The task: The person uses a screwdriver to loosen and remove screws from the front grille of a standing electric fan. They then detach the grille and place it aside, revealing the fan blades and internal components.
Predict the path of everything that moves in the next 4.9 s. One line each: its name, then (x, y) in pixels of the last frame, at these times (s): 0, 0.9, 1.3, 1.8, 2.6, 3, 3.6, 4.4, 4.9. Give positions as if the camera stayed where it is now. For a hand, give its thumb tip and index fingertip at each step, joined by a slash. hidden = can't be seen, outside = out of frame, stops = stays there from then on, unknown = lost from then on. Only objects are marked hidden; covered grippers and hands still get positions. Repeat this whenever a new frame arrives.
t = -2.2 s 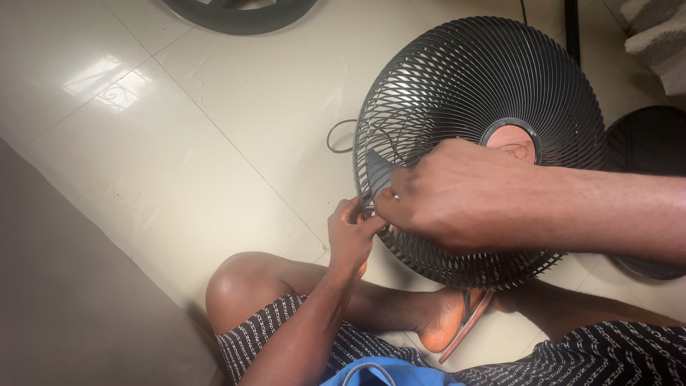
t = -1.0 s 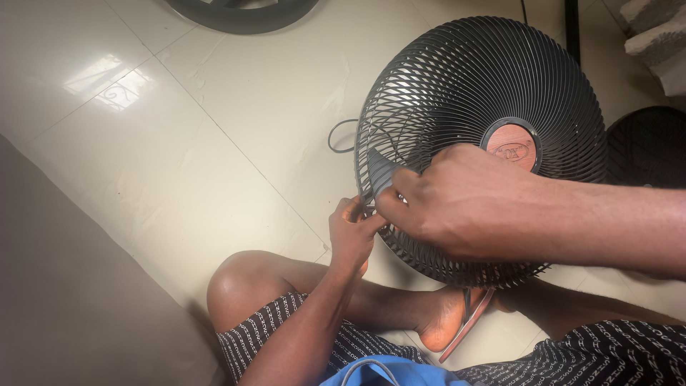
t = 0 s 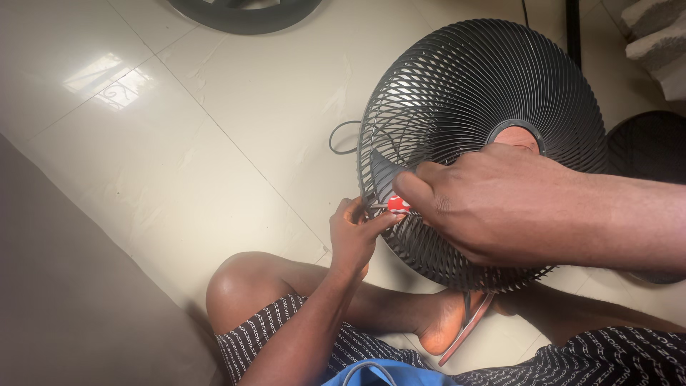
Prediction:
black fan head with grille and orange badge: (482, 152) (485, 149) (486, 150) (483, 150) (484, 149) (483, 148) (485, 152) (449, 155) (429, 152)
red and white striped screwdriver: (399, 205) (387, 209) (394, 205) (402, 199) (392, 203) (393, 202) (406, 193) (472, 136) (547, 191)
left hand: (397, 215)/(384, 198) (396, 215)/(383, 197) (396, 215)/(381, 198) (395, 213)/(380, 195) (398, 214)/(382, 197) (395, 213)/(383, 195) (401, 213)/(386, 198) (285, 132)/(283, 127) (414, 234)/(401, 193)
right hand: (451, 218)/(428, 188) (428, 226)/(408, 200) (408, 226)/(419, 193) (418, 222)/(427, 185) (410, 227)/(424, 193) (405, 223)/(435, 191) (411, 195)/(460, 177) (514, 168)/(500, 153) (529, 197)/(555, 176)

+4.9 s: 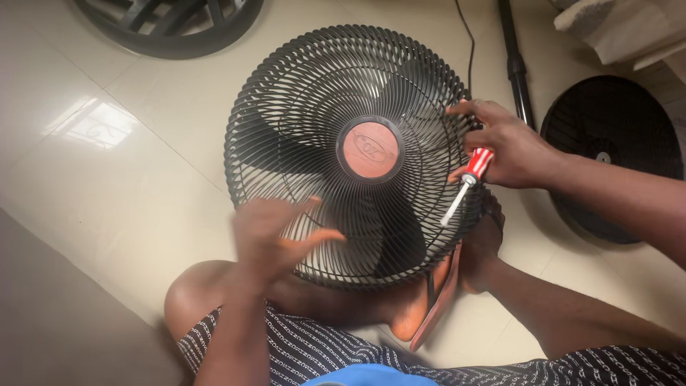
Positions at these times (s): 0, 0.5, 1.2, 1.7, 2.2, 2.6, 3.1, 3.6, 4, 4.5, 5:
black fan head with grille and orange badge: (356, 157) (349, 144) (339, 145) (340, 130) (325, 133) (319, 136) (316, 136) (318, 128) (307, 126) (288, 161) (288, 161)
red and white striped screwdriver: (473, 174) (426, 218) (484, 108) (449, 184) (468, 138) (455, 157) (434, 216) (425, 210) (426, 189) (401, 206) (378, 251)
left hand: (336, 238)/(313, 202) (294, 178)/(287, 167) (410, 270)/(395, 231) (275, 162)/(261, 160) (218, 143)/(212, 161) (242, 161)/(210, 154) (241, 159)/(206, 151) (224, 156)/(217, 154) (177, 195)/(162, 158) (371, 255)/(326, 208) (374, 259)/(335, 229)
right hand: (457, 182)/(477, 158) (440, 212)/(442, 204) (458, 119)/(457, 125) (434, 195)/(429, 202) (438, 154)/(439, 159) (422, 177)/(434, 180) (407, 225)/(411, 209) (399, 219)/(413, 207) (407, 196)/(421, 193) (386, 230)/(392, 220) (387, 258)/(388, 251)

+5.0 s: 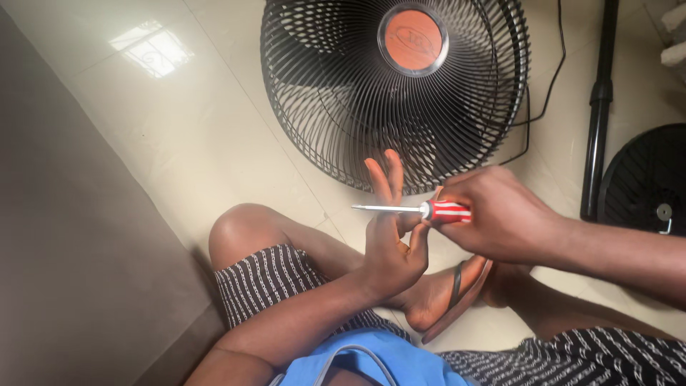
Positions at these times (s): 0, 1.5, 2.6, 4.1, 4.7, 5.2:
black fan head with grille and orange badge: (396, 66) (396, 66) (377, 64) (369, 53) (379, 57) (387, 59)
red and white striped screwdriver: (431, 211) (415, 178) (397, 218) (391, 219) (396, 217) (428, 218)
left hand: (425, 218)/(401, 172) (331, 163)/(304, 164) (381, 166)/(372, 157) (385, 181)/(372, 173) (377, 189)/(371, 181) (381, 193)/(371, 172)
right hand: (440, 220)/(441, 213) (415, 194)/(419, 186) (417, 210)/(419, 203) (411, 199)/(410, 192) (411, 201)/(406, 190) (448, 222)/(432, 202)

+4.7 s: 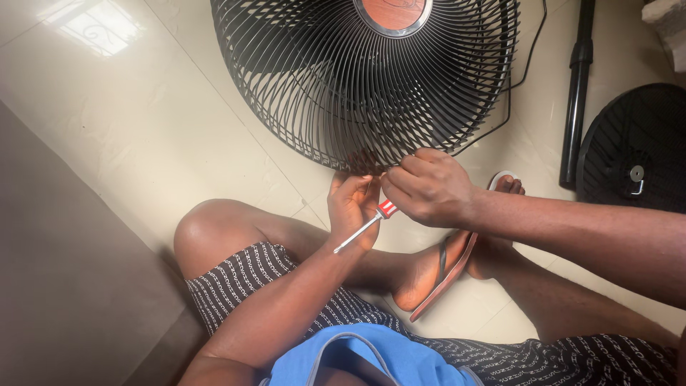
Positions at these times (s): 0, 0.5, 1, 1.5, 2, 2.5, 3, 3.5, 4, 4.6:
red and white striped screwdriver: (385, 210) (418, 210) (430, 190) (430, 185) (426, 186) (426, 185) (424, 181) (413, 182) (406, 164) (412, 153)
left hand: (364, 179)/(357, 171) (367, 183)/(356, 161) (369, 183)/(359, 159) (374, 182)/(361, 158) (374, 181)/(362, 160) (372, 182)/(362, 165) (373, 181)/(362, 164) (375, 182)/(363, 161) stops
right hand: (400, 192)/(395, 182) (438, 214)/(421, 194) (464, 208)/(450, 192) (465, 208)/(446, 187) (456, 203)/(446, 188) (461, 203)/(447, 186) (450, 201)/(440, 183) (439, 196)/(433, 182) (417, 187)/(413, 177) (426, 188)/(407, 165)

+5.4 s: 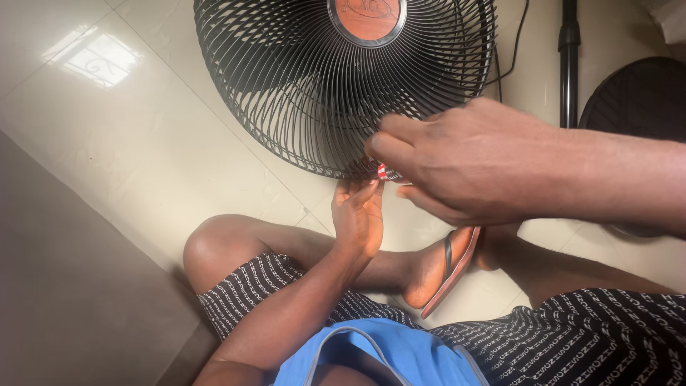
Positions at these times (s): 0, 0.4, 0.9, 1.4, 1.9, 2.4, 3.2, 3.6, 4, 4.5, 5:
red and white striped screwdriver: (385, 172) (392, 177) (391, 175) (392, 175) (387, 181) (390, 178) (402, 174) (407, 174) (403, 183) stops
left hand: (374, 184)/(359, 165) (374, 184)/(359, 165) (373, 184)/(359, 164) (373, 186)/(360, 165) (374, 185)/(360, 163) (376, 188)/(364, 166) (359, 168)/(362, 155) stops
right hand: (399, 193)/(403, 156) (410, 203)/(414, 159) (405, 202)/(421, 158) (405, 197)/(419, 160) (409, 206)/(412, 165) (403, 199)/(417, 160) (420, 199)/(440, 159) (424, 198)/(445, 160) (418, 217)/(441, 176) (417, 212)/(432, 172) (419, 204)/(426, 171)

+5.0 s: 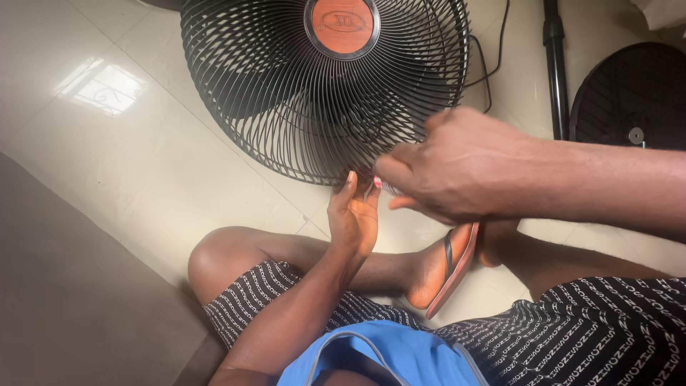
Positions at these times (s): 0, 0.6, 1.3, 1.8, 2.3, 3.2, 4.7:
black fan head with grille and orange badge: (325, 54) (327, 54) (324, 54) (326, 55) (333, 55) (335, 55) (338, 56)
right hand: (403, 205)/(407, 172) (401, 207)/(407, 169) (408, 204)/(415, 167) (392, 206)/(389, 172) (408, 201)/(416, 167) (410, 200)/(425, 168) (413, 208)/(408, 174)

